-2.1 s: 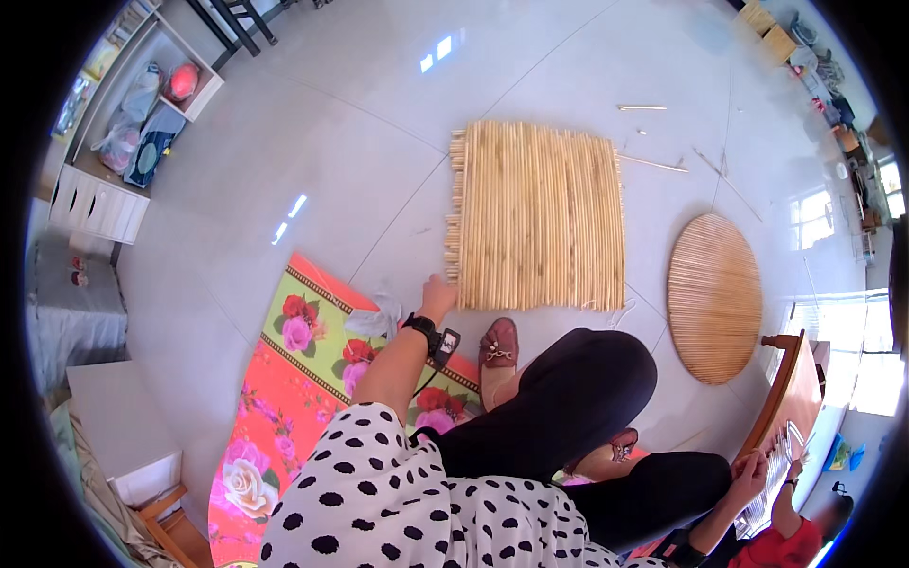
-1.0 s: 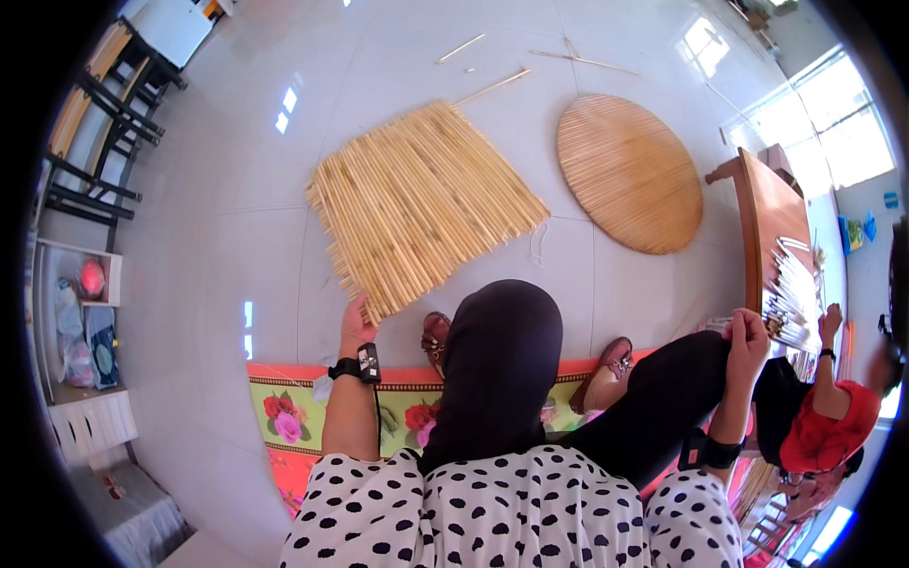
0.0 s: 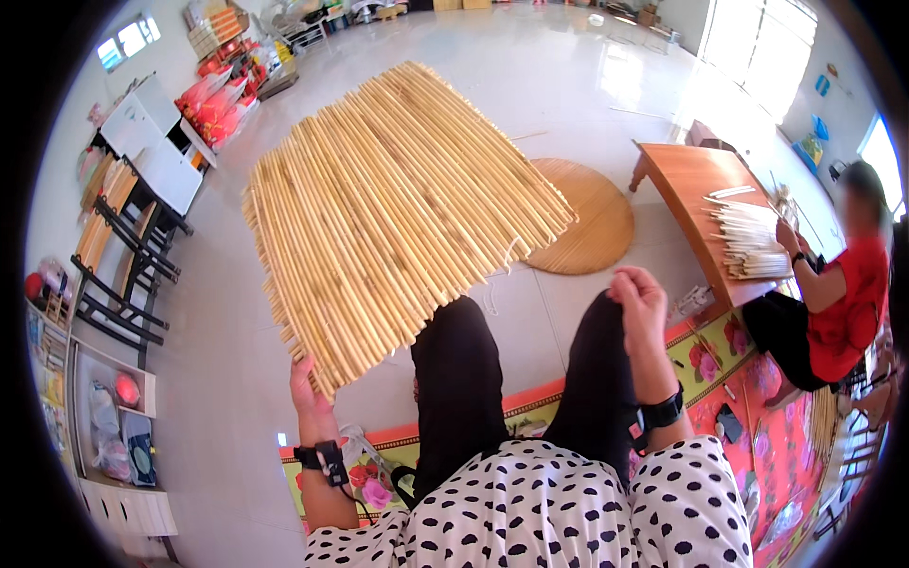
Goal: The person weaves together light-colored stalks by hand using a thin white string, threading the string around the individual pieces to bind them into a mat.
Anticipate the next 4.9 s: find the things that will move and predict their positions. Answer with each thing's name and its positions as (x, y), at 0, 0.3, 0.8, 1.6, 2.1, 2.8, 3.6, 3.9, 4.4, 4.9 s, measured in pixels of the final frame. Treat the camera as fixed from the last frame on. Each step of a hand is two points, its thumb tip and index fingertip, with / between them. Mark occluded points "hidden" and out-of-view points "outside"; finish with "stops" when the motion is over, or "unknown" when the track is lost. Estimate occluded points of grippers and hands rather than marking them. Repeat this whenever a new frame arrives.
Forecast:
square woven stalk mat: (395, 220) (477, 255) (524, 325) (548, 313) (543, 297) (555, 313) (557, 320) (556, 318) (557, 311) (553, 310)
left hand: (306, 352)/(310, 329) (334, 413)/(333, 380) (367, 437)/(374, 424) (582, 450)/(630, 407) (580, 440)/(630, 392) (626, 412)/(633, 407) (632, 407)/(632, 401) (633, 404)/(635, 398) (639, 400)/(643, 397) (641, 391)/(647, 388)
right hand: (617, 272)/(613, 268) (604, 373)/(602, 349) (617, 424)/(611, 408) (617, 420)/(619, 399) (619, 408)/(619, 389) (621, 423)/(623, 400) (635, 414)/(624, 400) (631, 412)/(618, 404) (629, 420)/(618, 417) (648, 421)/(663, 411)

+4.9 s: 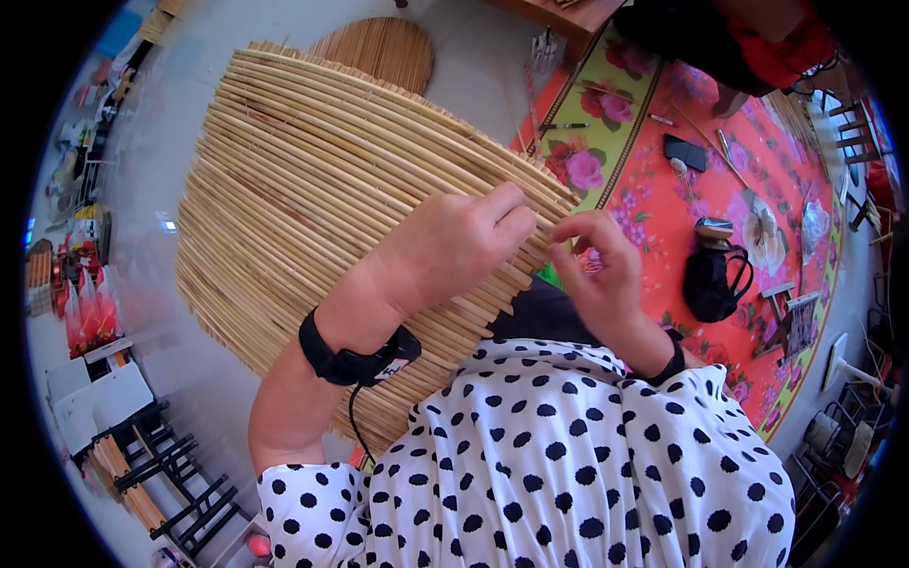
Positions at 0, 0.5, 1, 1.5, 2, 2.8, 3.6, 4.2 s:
square woven stalk mat: (355, 216) (360, 218) (358, 211) (358, 214) (353, 218) (349, 211) (339, 223) (344, 237)
left hand: (500, 235)/(503, 227) (502, 238)/(500, 230) (513, 234)/(507, 228) (513, 234)/(504, 227) (512, 234)/(502, 228) (509, 228)/(508, 222) (516, 224)/(510, 213) (512, 332)/(507, 250)
right hand: (548, 253)/(558, 231) (527, 238)/(522, 211) (550, 206)/(522, 209) (540, 231)/(522, 226) (511, 272)/(508, 243) (526, 247)/(511, 236) (524, 236)/(528, 221) (524, 247)/(527, 247)

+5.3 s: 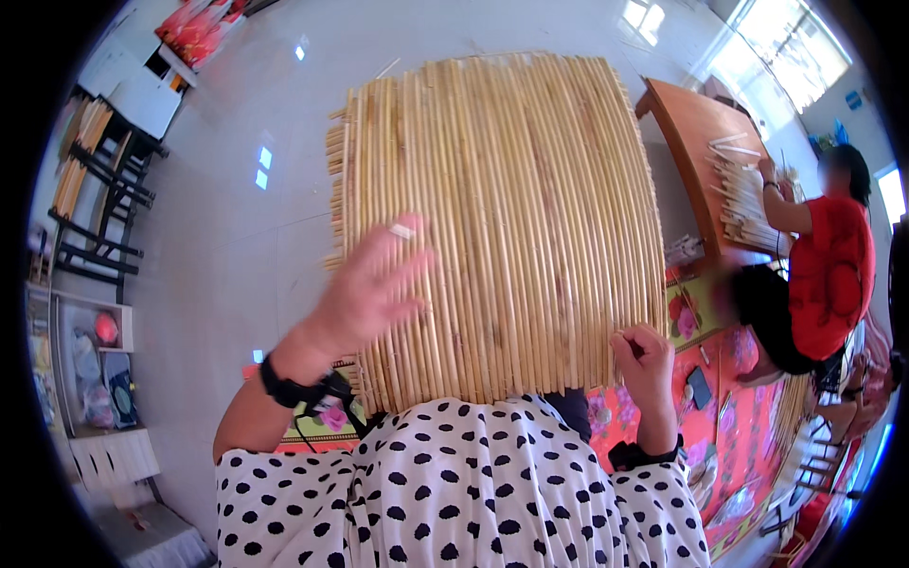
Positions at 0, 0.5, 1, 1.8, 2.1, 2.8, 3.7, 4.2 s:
square woven stalk mat: (497, 227) (506, 223) (522, 219) (510, 221) (507, 227) (493, 212) stops
thin white string: hidden hidden hidden hidden hidden hidden (465, 201) (496, 201)
left hand: (410, 303)/(422, 258) (265, 364)/(264, 365) (300, 408)/(292, 410) (332, 403)/(332, 401) (334, 404)/(334, 404) (173, 252)/(175, 253) (223, 111)/(233, 105) (259, 142)/(267, 141)
right hand: (617, 336)/(620, 343) (628, 328)/(630, 338) (658, 318)/(661, 334) (649, 299)/(651, 311) (628, 304)/(631, 308) (592, 302)/(621, 246) (637, 292)/(615, 303) (676, 279)/(666, 274)

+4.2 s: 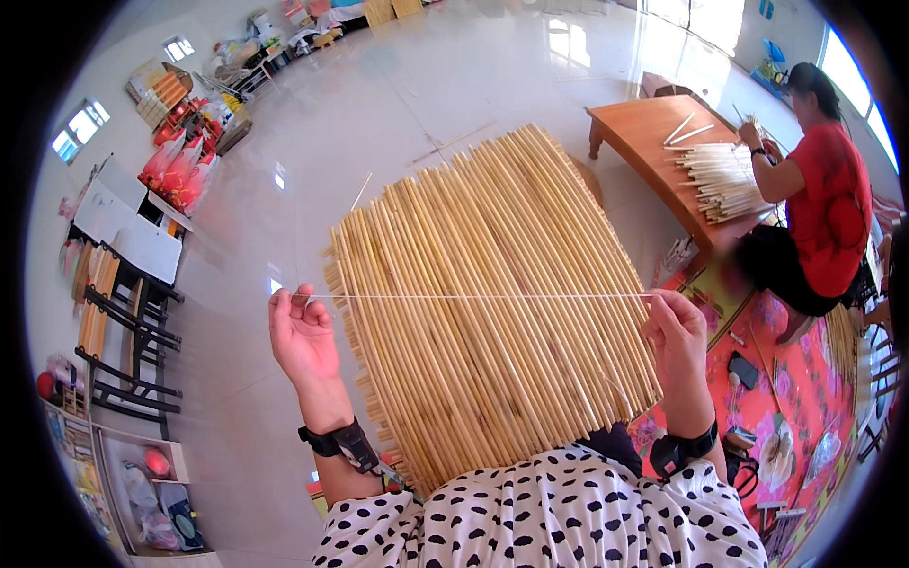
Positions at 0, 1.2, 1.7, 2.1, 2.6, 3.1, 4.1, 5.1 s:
thin white string: (476, 297) (457, 333) (458, 327) (480, 326) (470, 328) (450, 332) (446, 330) (447, 343)
left hand: (278, 294)/(284, 292) (559, 374)/(583, 364) (559, 372)/(571, 346) (551, 367)/(557, 357) (550, 372)/(568, 358) (546, 359)/(556, 339) (532, 375)/(544, 362) (537, 389)/(553, 380)
right hand: (656, 296)/(646, 295) (578, 336)/(555, 342) (559, 358)/(547, 362) (567, 369)/(568, 362) (572, 351)/(573, 341) (557, 353)/(554, 343) (552, 363)/(544, 337) (544, 372)/(537, 335)

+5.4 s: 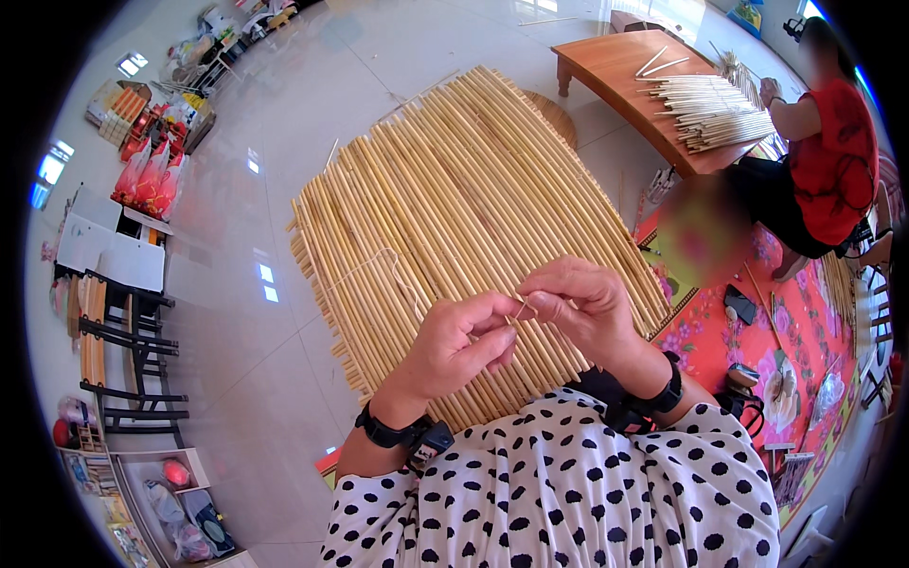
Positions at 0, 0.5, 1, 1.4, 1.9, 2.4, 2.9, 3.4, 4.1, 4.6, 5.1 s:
thin white string: (409, 294) (404, 282) (404, 281) (404, 281) (400, 278) (398, 275) (399, 272) (399, 272) (401, 276) (412, 282) (446, 291)
left hand: (507, 329)/(523, 319) (501, 320)/(520, 296) (512, 297)/(522, 271) (515, 300)/(525, 270) (501, 292)/(507, 280) (504, 301)/(497, 296) (514, 307)/(510, 299) (515, 324)/(516, 313) (503, 291)/(497, 283) (525, 298)/(525, 284) (552, 310)/(551, 310)
right hand: (528, 302)/(522, 294) (527, 292)/(524, 286) (522, 289)/(522, 280) (524, 281)/(523, 276) (519, 299)/(515, 299) (516, 303)/(518, 307) (518, 306)/(521, 309) (520, 319)/(520, 319) (521, 297)/(525, 276) (528, 290)/(528, 284) (619, 282)/(616, 271)

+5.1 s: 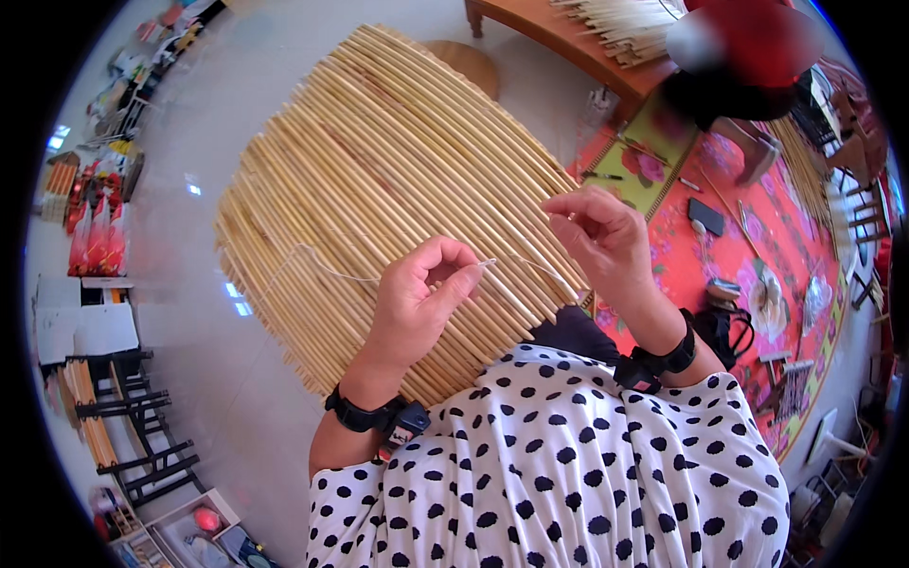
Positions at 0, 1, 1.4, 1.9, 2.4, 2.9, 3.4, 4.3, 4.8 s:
thin white string: (355, 277) (404, 260) (413, 251) (437, 251) (438, 254) (431, 267) (437, 249) (436, 245) (426, 229)
left hand: (477, 270)/(478, 269) (514, 274)/(511, 271) (520, 274)/(519, 269) (542, 293)/(537, 287) (533, 293)/(531, 283) (557, 286)/(560, 276) (540, 277)/(557, 250) (542, 267)/(529, 263) (508, 250)/(507, 241)
right hand: (554, 222)/(547, 209) (564, 282)/(568, 268) (562, 283)/(569, 230) (560, 281)/(574, 222) (560, 280)/(553, 275) (559, 284)/(553, 279) (556, 284)/(550, 281) (552, 290)/(549, 286) (555, 283)/(550, 279)

